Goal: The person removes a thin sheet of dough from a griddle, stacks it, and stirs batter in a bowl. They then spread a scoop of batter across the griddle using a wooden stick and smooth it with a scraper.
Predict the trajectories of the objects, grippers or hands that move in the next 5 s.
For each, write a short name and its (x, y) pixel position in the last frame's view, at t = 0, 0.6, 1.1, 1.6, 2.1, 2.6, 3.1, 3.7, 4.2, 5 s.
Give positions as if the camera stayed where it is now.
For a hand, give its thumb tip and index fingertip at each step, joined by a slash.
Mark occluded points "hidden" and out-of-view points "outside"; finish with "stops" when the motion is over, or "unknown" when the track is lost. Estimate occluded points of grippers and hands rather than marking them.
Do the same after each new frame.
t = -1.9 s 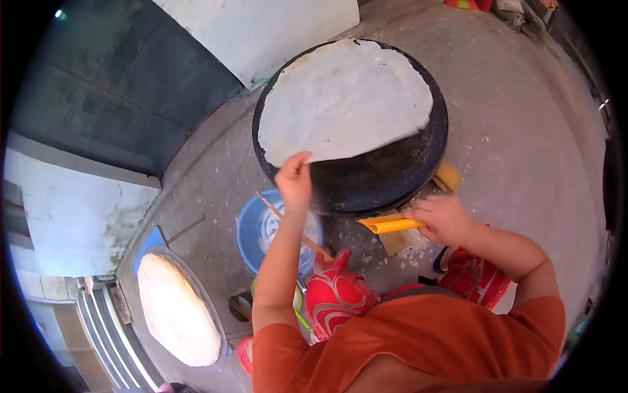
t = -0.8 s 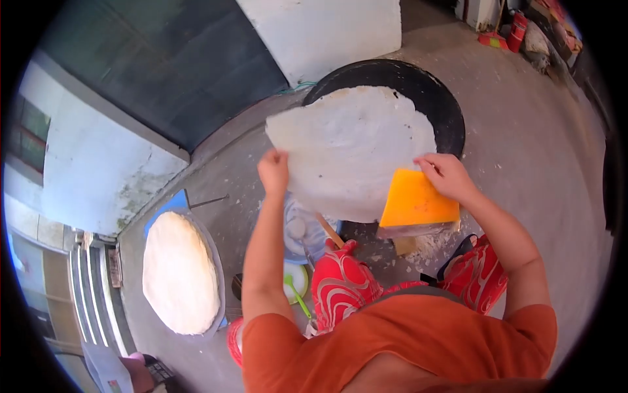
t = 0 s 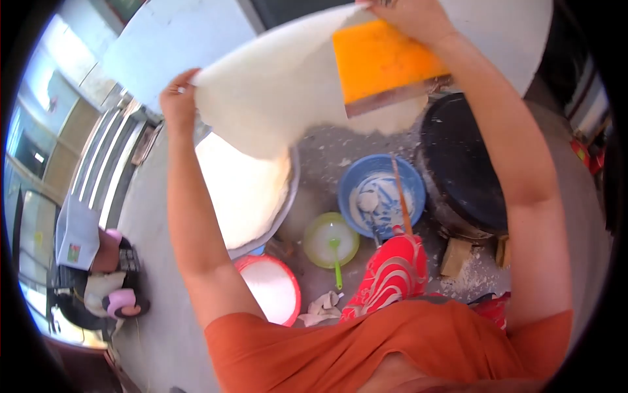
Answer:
thin round dough sheet: (299, 84) (230, 184) stops
orange scraper: (388, 65) (359, 203) (430, 178) (316, 161) (254, 175) stops
flat wooden stick: (401, 198) (401, 198) (401, 198) (401, 198) (402, 200) (484, 152) (455, 157) (389, 214) (358, 233) (355, 234)
left hand: (193, 80)/(196, 70) (218, 243)/(220, 235) (221, 244)/(222, 237) (312, 189)/(316, 187) (250, 188)/(256, 185) (313, 244)/(312, 240) (340, 266)/(331, 259) (341, 275)/(334, 267) (337, 273)/(340, 276) (331, 269)/(333, 272)
right hand: (367, 8)/(368, 3) (347, 165)/(337, 140) (432, 149)/(430, 153) (352, 181)/(349, 174) (404, 240)/(418, 236) (489, 195)/(493, 176) (472, 200)/(473, 187) (428, 224)/(418, 213) (378, 234)/(372, 230) (382, 235)/(368, 233)

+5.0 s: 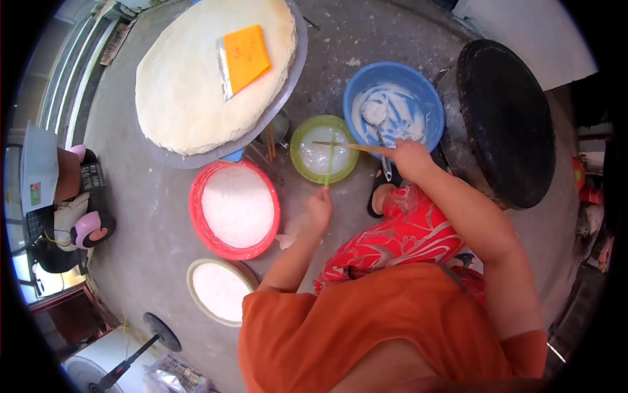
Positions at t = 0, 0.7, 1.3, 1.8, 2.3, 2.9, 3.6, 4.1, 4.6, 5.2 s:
flat wooden stick: (358, 147) (370, 155) (364, 163) (371, 157) (344, 140) (326, 148) stops
green silicone spatula: (330, 163) (319, 167) (314, 174) (323, 163) (311, 164) (408, 101) (414, 133) (392, 124) (401, 130) (399, 139)
metal ladle: (381, 140) (381, 140) (381, 140) (381, 140) (381, 140) (381, 140) (374, 128) (386, 136) (384, 136) (381, 133)
left hand: (323, 186)/(323, 189) (318, 189)/(314, 189) (314, 197)/(309, 197) (318, 188)/(323, 194) (311, 194)/(317, 198) (385, 153)/(377, 142) (373, 131)/(379, 136) (391, 143)/(393, 148) (387, 149)/(388, 153) (379, 147)/(383, 150)
right hand: (402, 161)/(384, 154) (414, 170)/(404, 162) (412, 176)/(399, 168) (414, 175)/(400, 166) (354, 175)/(357, 163) (417, 129)/(414, 131) (431, 152)/(428, 144) (406, 138)/(403, 128) (418, 147)/(414, 138) (423, 158)/(418, 145)

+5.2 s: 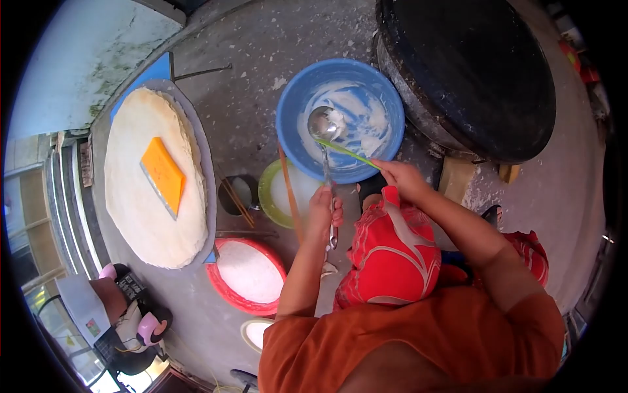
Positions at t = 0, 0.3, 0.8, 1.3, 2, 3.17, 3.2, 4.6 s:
green silicone spatula: (353, 155) (365, 131) (357, 155) (361, 144) (375, 133) (379, 135) (379, 134) (371, 126)
metal ladle: (327, 167) (326, 174) (327, 173) (327, 173) (323, 173) (315, 174) (313, 175) (286, 227)
left hand: (327, 189)/(335, 186) (321, 200)/(331, 197) (324, 206)/(316, 187) (313, 210)/(312, 193) (318, 213)/(312, 197) (323, 217)/(314, 202) (323, 218)/(314, 203) (296, 241)/(299, 241)
right hand: (385, 170)/(373, 159) (407, 151)/(392, 138) (395, 167)/(385, 155) (398, 160)/(388, 148) (404, 158)/(399, 145) (402, 156)/(398, 144) (401, 154)/(397, 142) (388, 143)/(386, 133)

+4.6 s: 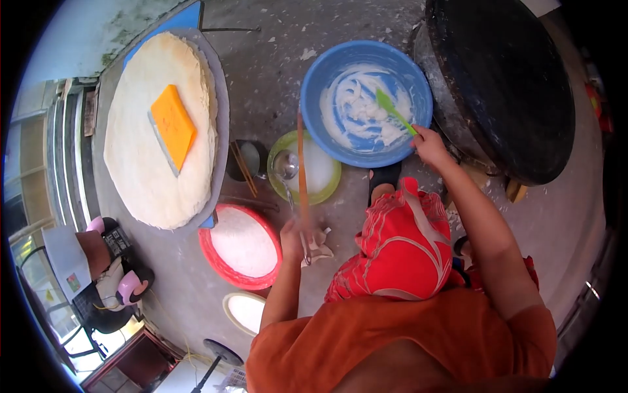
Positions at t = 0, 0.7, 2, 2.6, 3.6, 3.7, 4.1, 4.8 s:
green silicone spatula: (398, 116) (402, 116) (405, 141) (499, 172) (574, 273) (567, 261) (565, 272) (570, 239)
blue plastic basin: (366, 103) (366, 103) (366, 102) (341, 80) (480, 155) (486, 175) (490, 176) (492, 167)
left hand: (301, 218)/(304, 218) (303, 216)/(306, 216) (370, 150)/(382, 152) (348, 219)/(334, 187) (402, 325)/(391, 309) (406, 337)/(396, 322) (410, 336)/(401, 319) (397, 321)/(392, 306)
right hand: (413, 136)/(411, 125) (417, 141)/(413, 130) (431, 167)/(419, 158) (517, 222)/(520, 207) (561, 298)/(573, 277) (553, 291)/(563, 269) (546, 297)/(557, 280) (544, 269)/(550, 251)

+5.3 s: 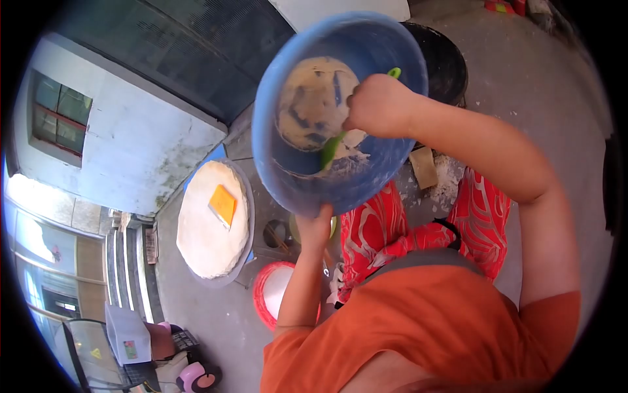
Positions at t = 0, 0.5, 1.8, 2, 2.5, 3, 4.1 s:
green silicone spatula: (345, 131) (370, 41) (352, 186) (362, 172) (384, 72) (368, 129) (354, 112)
blue plastic basin: (339, 114) (319, 113) (321, 120) (325, 118) (333, 115) (348, 111) (343, 110)
right hand: (367, 118)/(356, 123) (397, 42)/(389, 37) (396, 209)/(379, 190) (408, 193)/(387, 173) (416, 86)/(408, 74) (406, 127)/(386, 122) (387, 103)/(372, 101)

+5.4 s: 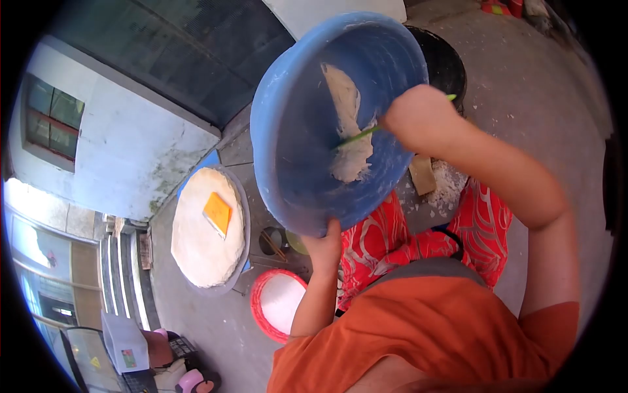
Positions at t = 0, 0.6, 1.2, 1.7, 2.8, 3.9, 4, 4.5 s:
green silicone spatula: (373, 129) (384, 117) (384, 125) (390, 118) (369, 176) (347, 150) (339, 157) (322, 209)
blue plastic basin: (339, 123) (325, 123) (342, 124) (345, 126) (310, 127) (313, 157) (311, 155) (308, 155)
left hand: (331, 219)/(319, 204) (327, 219)/(313, 204) (331, 220)/(316, 205) (332, 222)/(319, 205) (329, 216)/(311, 203) (321, 185)/(324, 186) (319, 187)/(324, 187) (314, 236)/(307, 236)
right hand: (406, 125)/(402, 125) (416, 104)/(416, 104) (415, 123)/(410, 122) (423, 113)/(422, 112) (411, 180)/(396, 169) (375, 154)/(372, 156) (365, 156)/(363, 158) (328, 212)/(326, 208)

